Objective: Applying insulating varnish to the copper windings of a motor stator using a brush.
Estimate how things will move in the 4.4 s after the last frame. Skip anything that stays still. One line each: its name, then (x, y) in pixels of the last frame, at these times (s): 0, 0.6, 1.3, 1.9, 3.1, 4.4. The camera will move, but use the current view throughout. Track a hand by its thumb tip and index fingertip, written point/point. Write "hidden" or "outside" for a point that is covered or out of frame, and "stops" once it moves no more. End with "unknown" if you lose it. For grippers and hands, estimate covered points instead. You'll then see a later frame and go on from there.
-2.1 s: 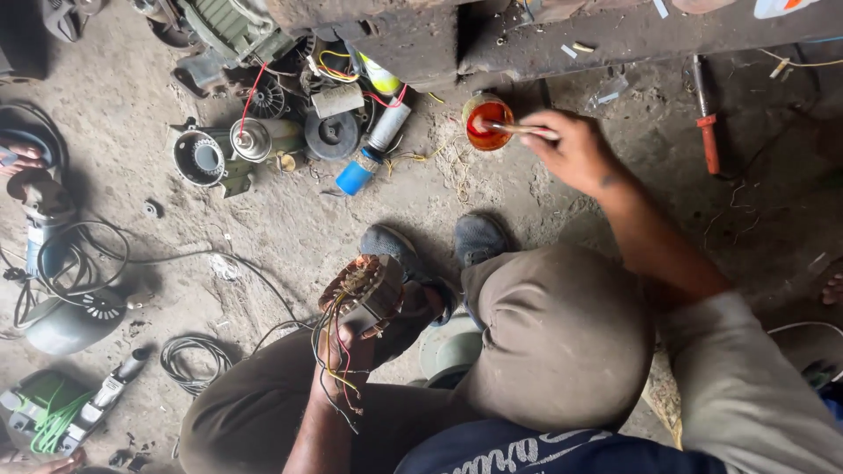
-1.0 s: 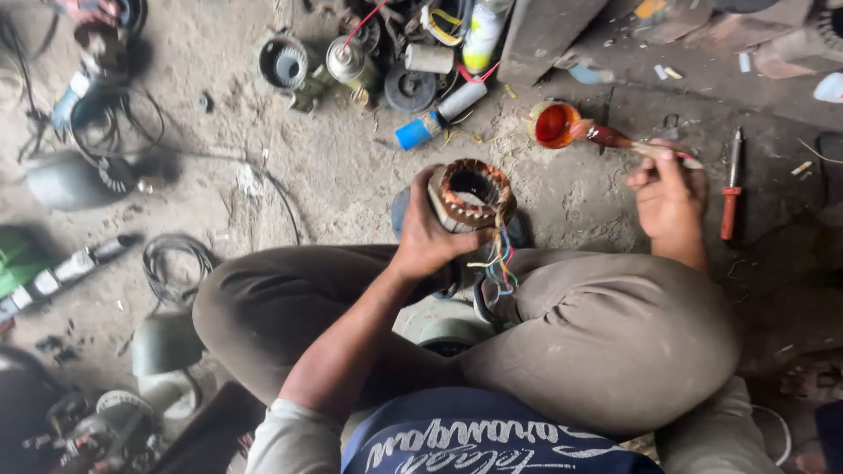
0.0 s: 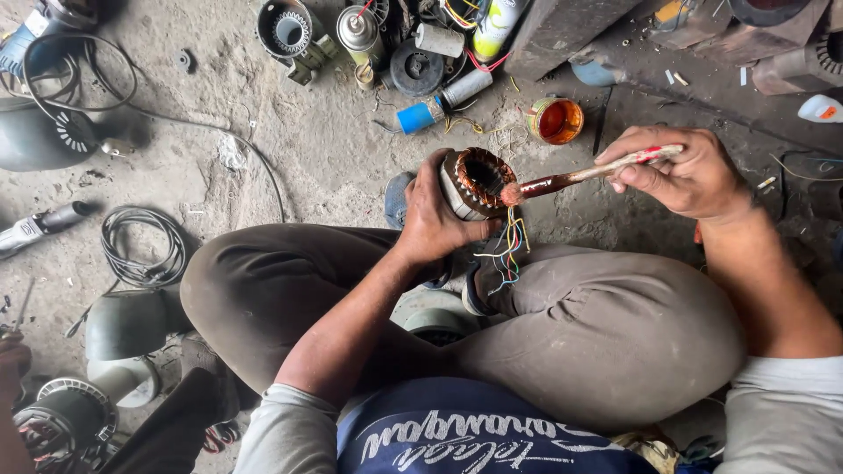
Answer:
motor stator with copper windings: (477, 183) (484, 195) (493, 193) (491, 185) (487, 185) (471, 268)
wooden-handled paintbrush: (590, 172) (573, 179) (577, 162) (640, 117) (569, 166) (560, 297)
left hand: (494, 225)/(452, 151) (495, 237)/(467, 155) (497, 242)/(476, 154) (505, 232)/(474, 145) (497, 231)/(467, 142) (499, 293)/(430, 237)
right hand: (619, 181)/(604, 162) (597, 175)/(580, 163) (602, 166)/(591, 159) (648, 132)/(648, 116) (584, 180)/(573, 163) (572, 300)/(556, 287)

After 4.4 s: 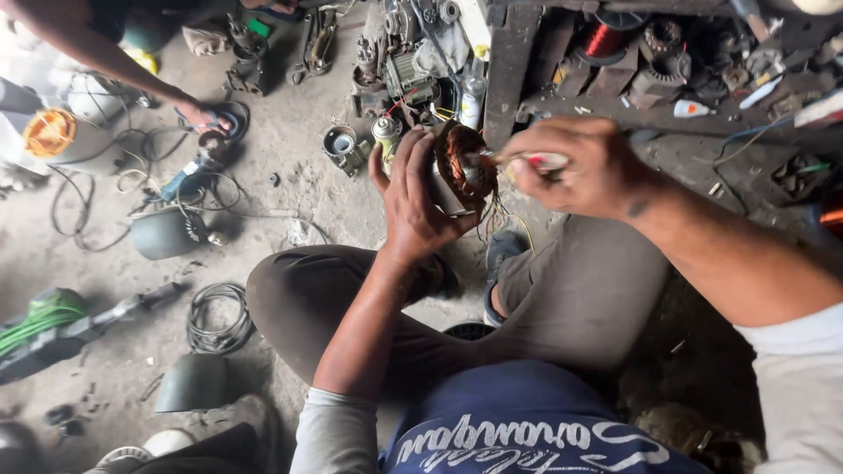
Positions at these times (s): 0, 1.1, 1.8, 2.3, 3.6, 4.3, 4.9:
motor stator with copper windings: (460, 169) (485, 98) (465, 226) (450, 209) (474, 180) (482, 178) (483, 185)
wooden-handled paintbrush: (511, 159) (527, 83) (553, 149) (583, 139) (527, 148) (547, 154) (564, 155)
left hand: (485, 200)/(430, 136) (493, 119)/(465, 57) (474, 245)/(456, 205) (442, 223)/(431, 201) (507, 188)/(458, 173) (491, 180)/(460, 176) (485, 187)/(452, 184)
right hand: (518, 159)/(507, 154) (532, 86)/(528, 75) (553, 147)/(553, 141) (596, 140)/(592, 137) (534, 152)/(528, 147) (560, 155)/(552, 150) (581, 152)/(573, 153)

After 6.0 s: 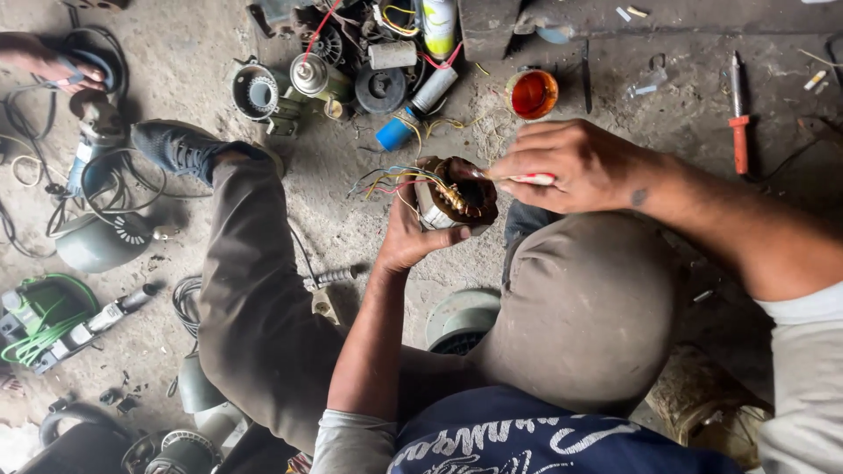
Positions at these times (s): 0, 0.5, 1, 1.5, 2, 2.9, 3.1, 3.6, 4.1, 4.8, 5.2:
motor stator with copper windings: (456, 195) (445, 182) (452, 177) (447, 183) (444, 182) (461, 159) (465, 158) (446, 163) (441, 193) (446, 201) (451, 193)
wooden-handled paintbrush: (501, 175) (575, 90) (579, 95) (531, 144) (496, 164) (530, 140) (527, 133) (579, 97) (586, 110) (555, 118) (536, 136)
left hand: (479, 237)/(440, 161) (447, 207)/(420, 165) (456, 206)/(430, 161) (461, 224)/(420, 152) (468, 233)/(414, 152) (497, 209)/(431, 130) (500, 208)/(433, 133) (465, 215)/(404, 129) (447, 234)/(437, 135) (409, 229)/(444, 157) (432, 226)/(412, 157)
right hand: (507, 184)/(503, 183) (578, 97)/(578, 88) (580, 97)/(582, 88) (552, 143)/(538, 134) (499, 168)/(499, 168) (529, 146)/(517, 150) (528, 134)/(520, 138) (590, 102)/(582, 93) (606, 101)/(594, 102) (555, 136)/(547, 128) (534, 151)/(515, 157)

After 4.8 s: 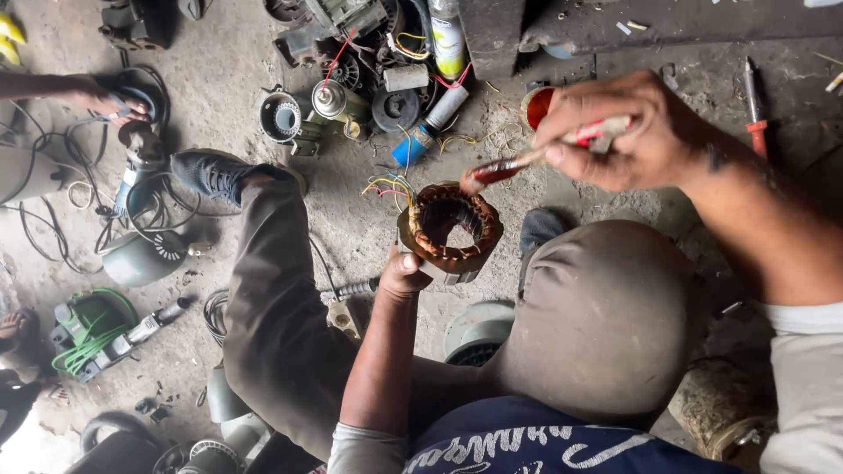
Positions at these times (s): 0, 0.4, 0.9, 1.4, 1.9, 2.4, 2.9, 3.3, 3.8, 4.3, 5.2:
motor stator with copper windings: (448, 232) (457, 222) (468, 216) (470, 220) (464, 208) (434, 205) (435, 206) (394, 203) (412, 222) (423, 226) (412, 223)
wooden-handled paintbrush: (543, 153) (524, 171) (521, 163) (553, 136) (573, 122) (528, 150) (531, 145) (639, 93) (562, 104) (575, 99) (589, 95)
left hand: (413, 260)/(445, 190) (440, 254)/(420, 188) (452, 251)/(435, 183) (461, 252)/(449, 184) (447, 239)/(436, 174) (405, 228)/(431, 214) (408, 226)/(427, 211) (376, 208)/(392, 195) (408, 226)/(421, 240) (437, 234)/(454, 256) (419, 247)/(390, 204)
right hand: (544, 169)/(535, 163) (523, 185)/(505, 191) (528, 169)/(515, 164) (563, 132)/(553, 125) (593, 107)/(582, 110) (560, 136)/(544, 136) (546, 136)/(537, 132) (658, 101)/(654, 86) (559, 110)/(562, 100) (571, 100)/(577, 95) (605, 91)/(601, 86)

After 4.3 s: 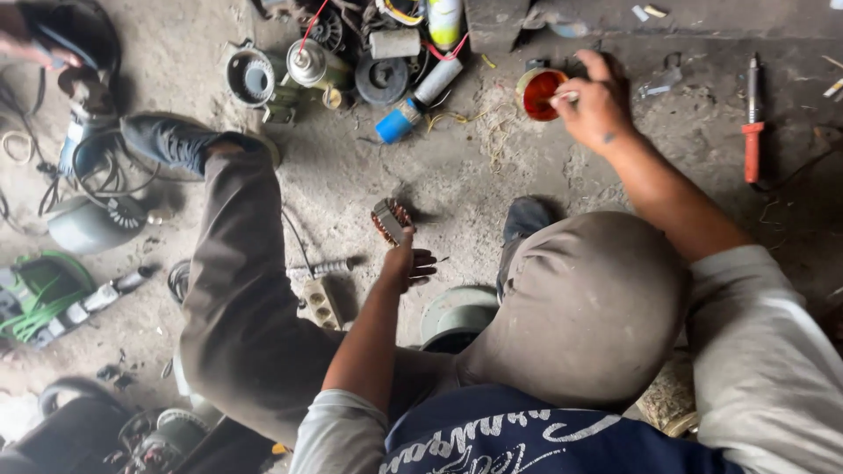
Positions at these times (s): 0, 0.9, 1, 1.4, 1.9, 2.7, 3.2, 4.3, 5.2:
motor stator with copper windings: (393, 221) (380, 216) (382, 218) (369, 197) (328, 223) (316, 243) (337, 262) (341, 235) (364, 220)
wooden-handled paintbrush: (558, 99) (574, 97) (578, 100) (584, 86) (415, 211) (382, 258) (376, 248) (580, 89) (579, 95)
left hand: (407, 231)/(424, 254) (387, 241)/(357, 195) (391, 242)/(360, 197) (393, 218)/(338, 177) (379, 238)/(277, 209) (370, 253)/(262, 229) (382, 287)/(282, 246) (384, 259)/(299, 219) (397, 251)/(323, 200)
right hand: (554, 100)/(560, 95) (591, 95)/(588, 90) (594, 99)/(591, 93) (620, 81)/(610, 72) (441, 204)/(428, 189) (386, 262)/(378, 250) (397, 245)/(382, 238) (588, 93)/(586, 81) (591, 96)/(590, 87)

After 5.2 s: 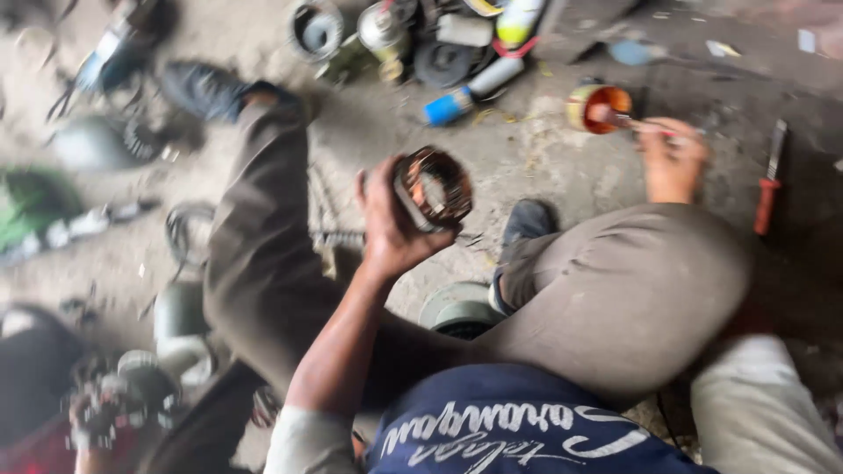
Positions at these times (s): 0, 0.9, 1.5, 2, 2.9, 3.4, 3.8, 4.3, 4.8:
motor stator with copper windings: (433, 190) (384, 201) (389, 204) (398, 212) (411, 194) (430, 199) (426, 178) (403, 158) (404, 150)
wooden-handled paintbrush: (641, 126) (470, 199) (459, 207) (481, 211) (714, 68) (633, 111) (630, 119) (635, 108) (638, 104)
left hand: (454, 229)/(402, 159) (420, 234)/(342, 184) (420, 242)/(340, 187) (429, 245)/(349, 191) (435, 221)/(381, 175) (436, 224)/(419, 175) (430, 199)/(410, 162) (370, 188)/(368, 195) (438, 172)/(430, 156)
right hand: (653, 130)/(654, 122) (496, 199)/(481, 185) (483, 212)/(468, 195) (498, 218)/(479, 200) (726, 71)/(720, 56) (636, 119)/(640, 108) (625, 125)/(630, 119) (642, 115)/(643, 109) (649, 110)/(648, 108)

